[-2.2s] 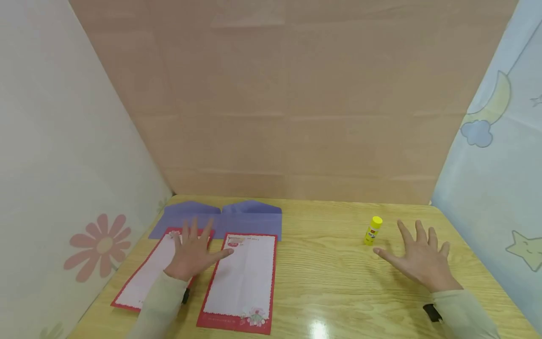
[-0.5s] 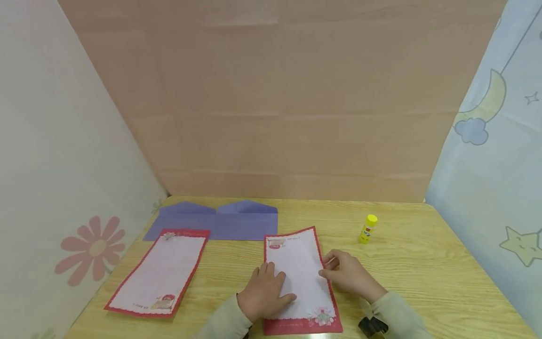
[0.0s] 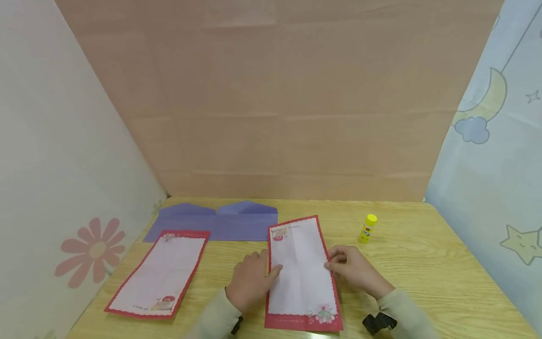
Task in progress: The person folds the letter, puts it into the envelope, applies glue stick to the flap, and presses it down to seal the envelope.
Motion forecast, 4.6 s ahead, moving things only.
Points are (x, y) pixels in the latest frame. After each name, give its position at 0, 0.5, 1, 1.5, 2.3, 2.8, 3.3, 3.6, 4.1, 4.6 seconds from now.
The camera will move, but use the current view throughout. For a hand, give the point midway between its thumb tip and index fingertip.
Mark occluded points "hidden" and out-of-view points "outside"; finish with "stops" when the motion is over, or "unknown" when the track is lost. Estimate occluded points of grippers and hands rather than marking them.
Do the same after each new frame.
red-bordered letter paper: (301, 272) (303, 248) (305, 268) (307, 274) (300, 276) (306, 278) (308, 277) (308, 275) (305, 277) (307, 272)
left hand: (279, 269) (275, 253) (273, 250) (278, 250) (288, 257) (294, 258) (294, 261) (291, 260) (289, 259) (288, 264)
right hand: (330, 266) (337, 249) (338, 249) (337, 250) (313, 253) (314, 253) (315, 251) (315, 247) (313, 249) (314, 262)

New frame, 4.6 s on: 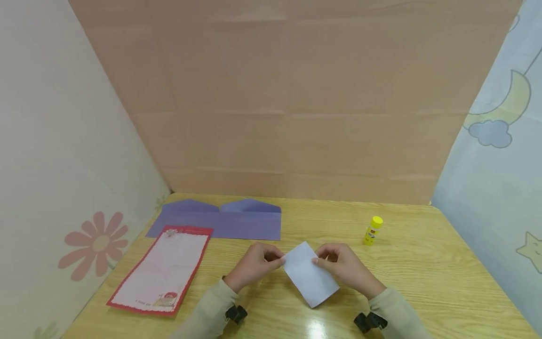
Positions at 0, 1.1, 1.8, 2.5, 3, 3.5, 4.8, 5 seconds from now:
red-bordered letter paper: (310, 274) (300, 270) (307, 277) (309, 277) (308, 278) (309, 279) (310, 232) (306, 238)
purple envelope: (250, 220) (250, 220) (251, 223) (270, 243) (275, 247) (276, 247) (305, 274) (306, 277)
left hand: (291, 264) (283, 247) (261, 244) (280, 271) (274, 259) (264, 257) (282, 277) (285, 278)
right hand: (317, 264) (321, 272) (327, 273) (327, 273) (328, 274) (329, 275) (332, 243) (328, 246)

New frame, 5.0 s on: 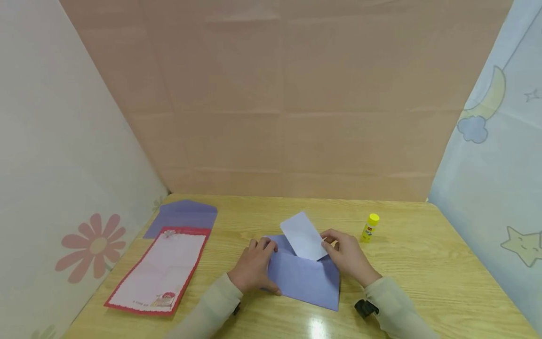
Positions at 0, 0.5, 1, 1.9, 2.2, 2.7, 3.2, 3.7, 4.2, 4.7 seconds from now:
red-bordered letter paper: (304, 236) (299, 251) (298, 250) (310, 221) (312, 228) (318, 256) hidden hidden hidden hidden
purple envelope: (304, 274) (304, 275) (306, 276) (297, 233) (299, 238) (302, 240) (302, 239) (305, 242) (307, 259) (308, 264)
left hand: (283, 276) (283, 276) (285, 274) (283, 248) (279, 249) (280, 248) (280, 250) (284, 251) (276, 240) (283, 276)
right hand: (326, 244) (321, 256) (318, 267) (322, 245) (323, 242) (318, 250) (319, 248) (322, 249) (325, 253) (330, 252)

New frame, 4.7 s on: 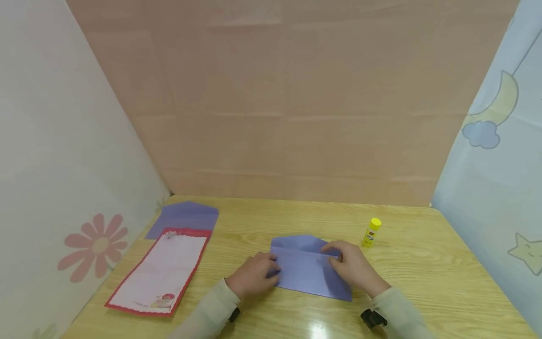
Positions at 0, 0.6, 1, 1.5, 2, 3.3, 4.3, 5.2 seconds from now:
purple envelope: (309, 268) (297, 253) (296, 253) (296, 253) (296, 253) (296, 253) (296, 253) (309, 255)
yellow glue stick: (371, 235) (371, 235) (369, 235) (370, 235) (342, 237) (300, 262) (307, 251) (285, 238)
yellow glue stick cap: (376, 223) (376, 223) (373, 223) (374, 223) (338, 221) (285, 243) (248, 251) (244, 252)
left hand: (283, 280) (276, 269) (278, 269) (279, 272) (297, 271) (294, 248) (253, 255) (296, 291)
right hand: (332, 257) (385, 224) (380, 237) (374, 237) (343, 243) (303, 274) (306, 257) (285, 240)

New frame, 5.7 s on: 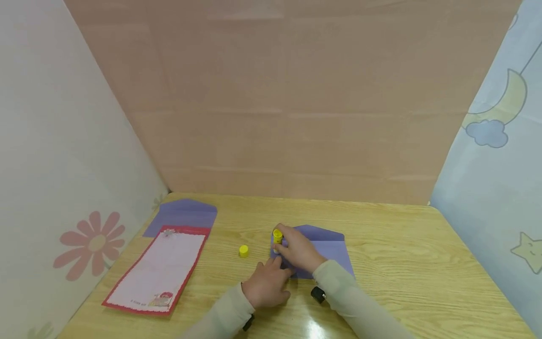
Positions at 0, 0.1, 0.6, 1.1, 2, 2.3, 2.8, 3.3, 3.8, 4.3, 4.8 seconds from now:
yellow glue stick: (278, 241) (278, 241) (295, 241) (317, 242) (343, 238) (351, 232) (349, 230) (342, 236) (337, 244) (317, 255) (305, 264)
yellow glue stick cap: (244, 250) (244, 250) (244, 250) (244, 250) (244, 250) (244, 250) (244, 250) (245, 250) (247, 249) (270, 245) (287, 244)
left hand: (296, 289) (296, 289) (296, 286) (296, 286) (296, 286) (296, 285) (287, 265) (255, 250) (252, 255) (278, 248) (293, 243)
right hand: (276, 244) (276, 244) (294, 245) (318, 247) (345, 240) (352, 232) (350, 232) (353, 242) (340, 243) (317, 256) (304, 265)

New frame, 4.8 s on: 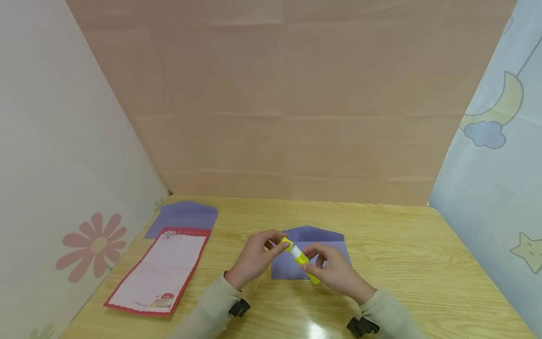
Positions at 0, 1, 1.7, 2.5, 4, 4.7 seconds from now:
purple envelope: (311, 254) (311, 254) (309, 255) (306, 255) (298, 260) (298, 261)
yellow glue stick: (306, 265) (304, 263) (323, 250) (358, 240) stops
yellow glue stick cap: (287, 245) (290, 246) (319, 233) (361, 226) (365, 227) (365, 227)
left hand: (294, 244) (299, 246) (294, 254) (281, 255) (296, 269) (285, 265)
right hand: (304, 265) (301, 263) (324, 247) (364, 240) (304, 267) (320, 266)

